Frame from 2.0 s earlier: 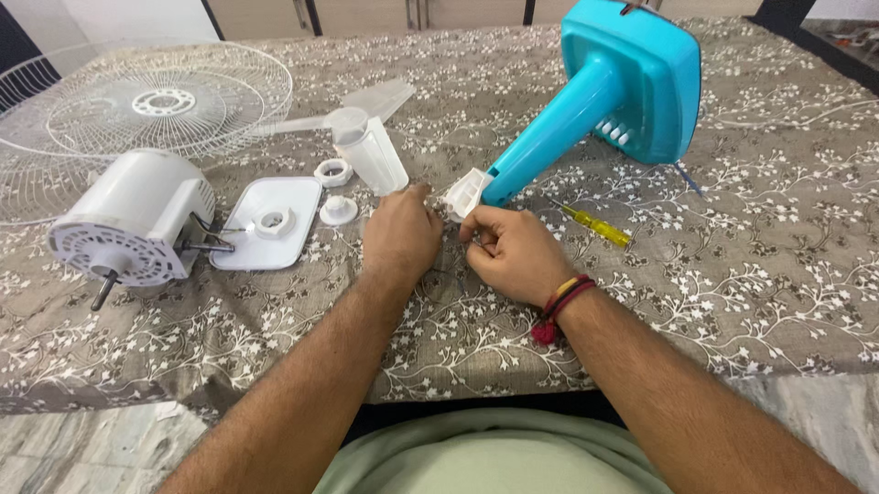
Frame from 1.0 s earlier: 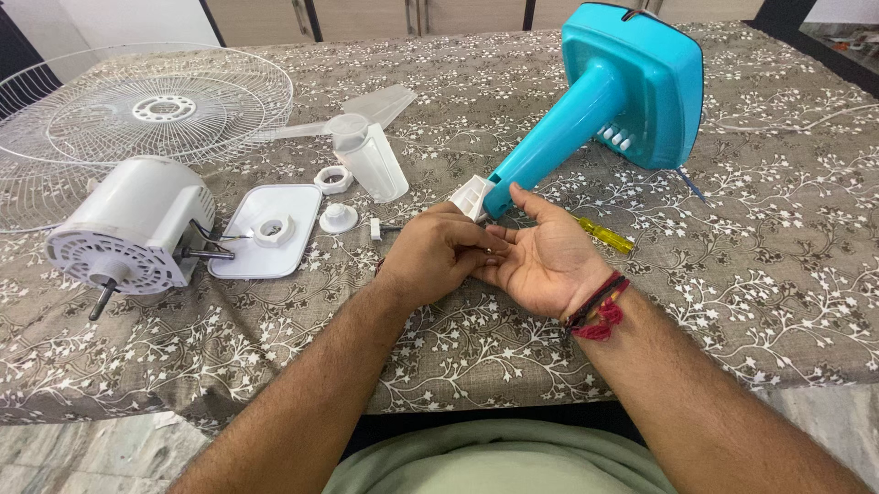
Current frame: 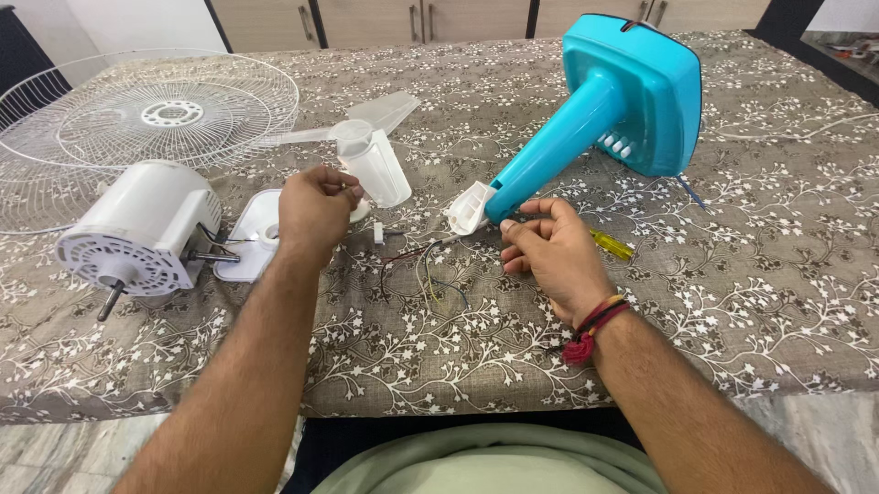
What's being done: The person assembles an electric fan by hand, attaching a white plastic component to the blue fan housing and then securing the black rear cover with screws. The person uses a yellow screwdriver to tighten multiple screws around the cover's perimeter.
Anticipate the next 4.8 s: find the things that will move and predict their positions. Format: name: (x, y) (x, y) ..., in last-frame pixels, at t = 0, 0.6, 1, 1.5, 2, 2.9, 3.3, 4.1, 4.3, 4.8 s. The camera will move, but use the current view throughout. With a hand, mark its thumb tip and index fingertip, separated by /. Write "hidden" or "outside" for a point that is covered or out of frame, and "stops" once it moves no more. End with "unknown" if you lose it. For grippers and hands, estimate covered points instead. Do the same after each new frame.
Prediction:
bolt with white knob: (382, 232) (382, 232) (382, 232) (382, 232) (382, 232) (382, 232) (382, 232) (392, 228) (393, 228) (382, 212)
small metal nut: (346, 187) (358, 190) (362, 203) (367, 220) (372, 237) hidden hidden hidden hidden hidden
left hand: (359, 194)/(357, 189) (371, 195)/(364, 190) (341, 224)/(340, 214) (363, 227)/(361, 211) (335, 241)/(352, 224) (389, 233)/(391, 225) (372, 212)/(384, 200) (391, 240)/(390, 213) (401, 244)/(400, 227) (416, 205)/(406, 192)
right hand: (507, 227)/(519, 211) (505, 230)/(517, 211) (503, 237)/(515, 216) (501, 235)/(514, 215) (501, 237)/(512, 217) (509, 226)/(512, 225) stops

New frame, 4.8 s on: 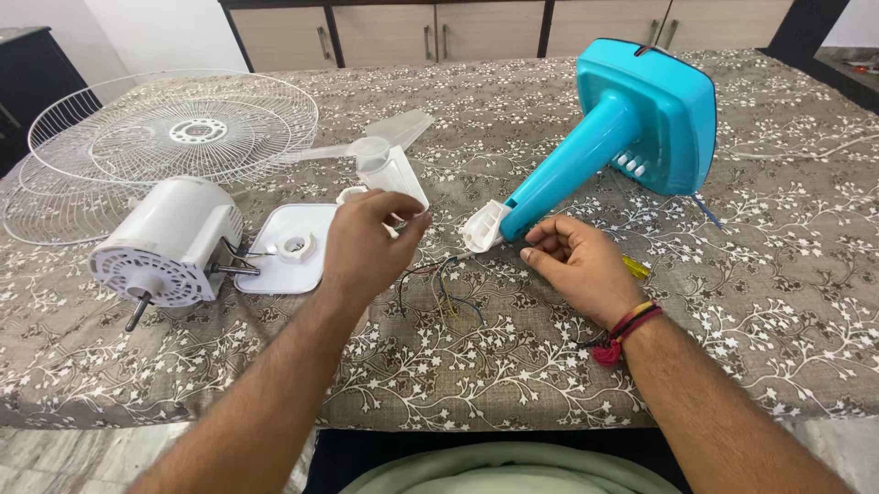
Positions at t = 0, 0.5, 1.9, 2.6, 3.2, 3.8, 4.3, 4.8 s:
turquoise fan base with stand: (619, 128) (619, 128) (631, 134) (616, 132) (616, 132) (616, 132) (619, 132) (595, 126)
white plastic neck joint: (483, 226) (483, 226) (478, 229) (316, 204) (317, 211) (310, 181) stops
left hand: (428, 222)/(419, 210) (436, 371)/(455, 370) (485, 239)/(465, 221) (302, 192)/(290, 194) (310, 191)/(305, 191) (485, 228)/(469, 196) (515, 237)/(498, 211) (487, 221)/(477, 207)
right hand: (523, 255)/(527, 245) (522, 260)/(526, 250) (494, 219)/(485, 183) (531, 254)/(528, 218) (530, 256)/(528, 222) (536, 251)/(545, 225) (550, 237)/(549, 224) (579, 222)/(590, 201)

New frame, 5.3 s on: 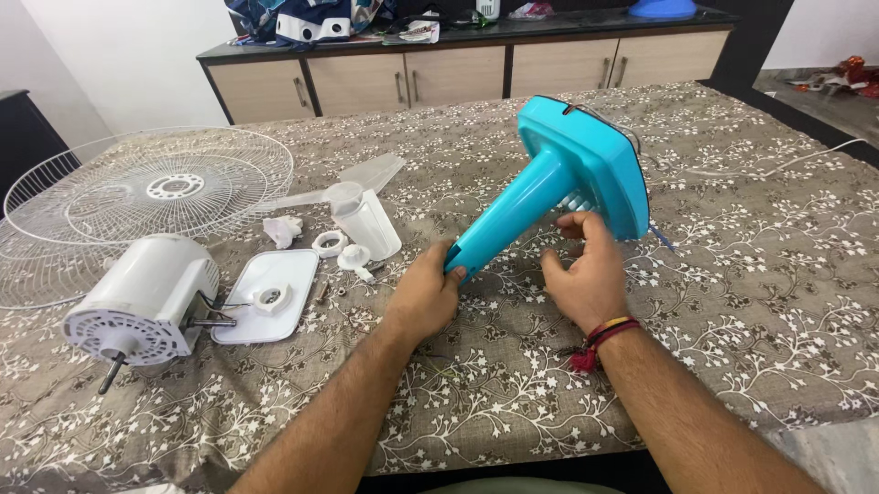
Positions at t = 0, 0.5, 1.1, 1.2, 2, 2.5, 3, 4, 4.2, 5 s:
turquoise fan base with stand: (560, 174) (560, 176) (567, 179) (566, 188) (539, 195) (534, 210) (525, 205) (503, 190) stops
white power cord: (753, 174) (753, 174) (753, 174) (753, 174) (753, 174) (670, 262) (660, 279) (632, 273) (665, 280) (570, 362)
left hand: (462, 266)/(453, 240) (440, 250)/(437, 219) (470, 263)/(448, 242) (473, 253)/(458, 254) (477, 286)/(451, 226) (474, 295)/(447, 240) (473, 288)/(442, 238) (465, 274)/(432, 237) stops
right hand: (548, 254)/(564, 227) (597, 236)/(656, 200) (576, 233)/(591, 217) (575, 239)/(587, 225) (614, 251)/(654, 193) (647, 255)/(682, 224) (667, 290)/(700, 306) (647, 262)/(656, 258) (670, 274)/(692, 275) (616, 328)/(613, 335)

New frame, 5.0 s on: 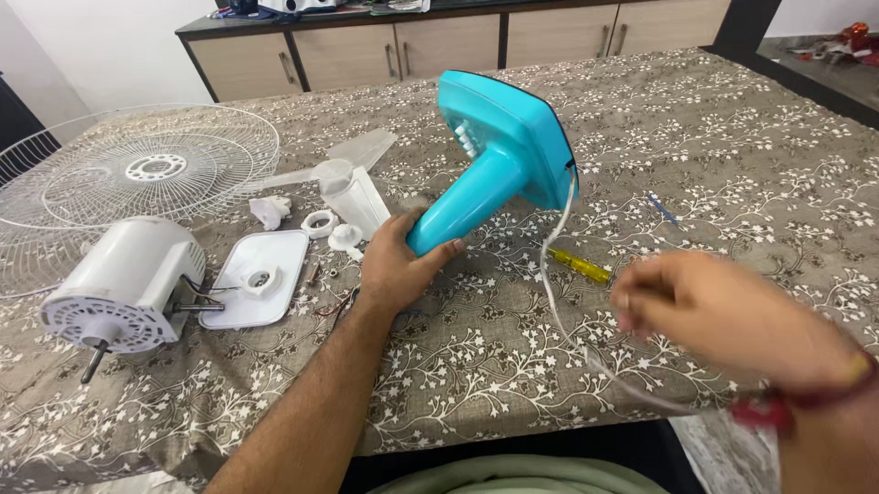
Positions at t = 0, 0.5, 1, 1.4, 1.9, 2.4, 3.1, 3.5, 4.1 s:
turquoise fan base with stand: (499, 165) (505, 159) (559, 175) (568, 135) (534, 138) (504, 165) (510, 174) stops
yellow screwdriver: (577, 263) (577, 263) (577, 263) (577, 263) (577, 263) (564, 253) (531, 263) (515, 262) (528, 341)
left hand: (460, 248)/(426, 215) (455, 261)/(425, 206) (469, 273)/(453, 214) (443, 238)/(453, 203) (491, 208)/(468, 186) (458, 209)/(435, 174) (441, 263)/(438, 198) (453, 263)/(444, 198) (465, 250)/(445, 214)
right hand: (616, 300)/(613, 308) (565, 196)/(571, 185) (611, 173)/(577, 194) (624, 158)/(592, 158) (562, 197)/(545, 183) (570, 267)/(577, 248) (551, 271)/(538, 260) (516, 273)/(506, 265) (515, 323)/(512, 326)

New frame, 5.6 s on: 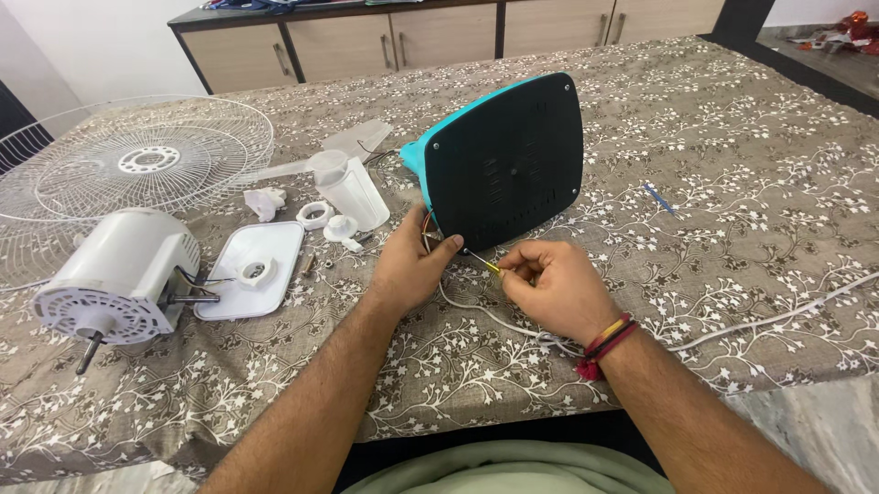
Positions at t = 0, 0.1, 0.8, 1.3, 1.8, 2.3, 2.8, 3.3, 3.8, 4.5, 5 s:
turquoise fan base with stand: (500, 162) (499, 162) (499, 166) (497, 167) (498, 168) (499, 166) (489, 165) (488, 166) (503, 180) (495, 181) (495, 179)
yellow screwdriver: (497, 270) (496, 269) (505, 270) (481, 262) (490, 269) (505, 263) (485, 269) (487, 267) (508, 278) (501, 289) (504, 279)
left hand: (459, 238)/(438, 208) (457, 241)/(438, 208) (461, 236)/(434, 210) (456, 235)/(429, 209) (459, 233)/(436, 211) (423, 225)/(405, 192) (454, 230)/(429, 212) (449, 237)/(428, 214) (447, 241)/(436, 211) (461, 229)/(438, 213) (459, 235)/(431, 216)
right hand: (505, 279)/(502, 275) (505, 278)/(501, 272) (506, 260)/(502, 282) (495, 267)/(488, 277) (486, 272)/(500, 265) (503, 256)/(502, 256) (497, 262)/(504, 264) (476, 261)/(492, 257) (484, 266)/(502, 271) (487, 288)/(493, 286) (502, 270)/(504, 264)

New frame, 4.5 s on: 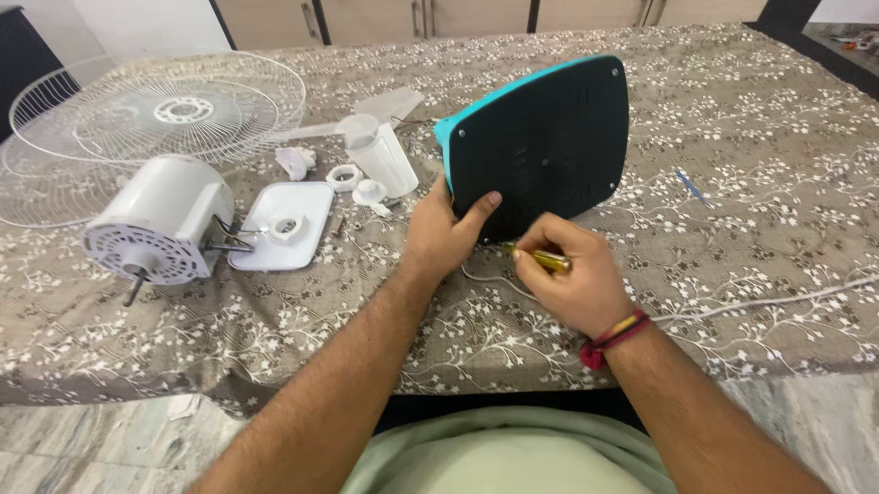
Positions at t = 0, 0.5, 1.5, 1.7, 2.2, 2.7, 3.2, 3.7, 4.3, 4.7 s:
yellow screwdriver: (534, 255) (539, 247) (532, 250) (536, 247) (546, 249) (542, 247) (537, 246) (543, 237) (539, 241) (543, 247)
left hand: (496, 196)/(472, 180) (492, 202)/(463, 183) (493, 208)/(462, 190) (491, 207)/(462, 191) (494, 225)/(462, 195) (485, 244)/(464, 184) (484, 243)/(464, 186) (485, 246)/(465, 189) (487, 247)/(465, 184) (483, 246)/(472, 185)
right hand: (518, 256)/(524, 254) (533, 239)/(535, 234) (521, 248)/(532, 248) (528, 243)/(530, 247) (536, 250)/(532, 237) (536, 236)/(527, 241) (530, 245)/(526, 234) (537, 237)/(533, 227) (533, 240)/(527, 229) (537, 240)/(533, 238)

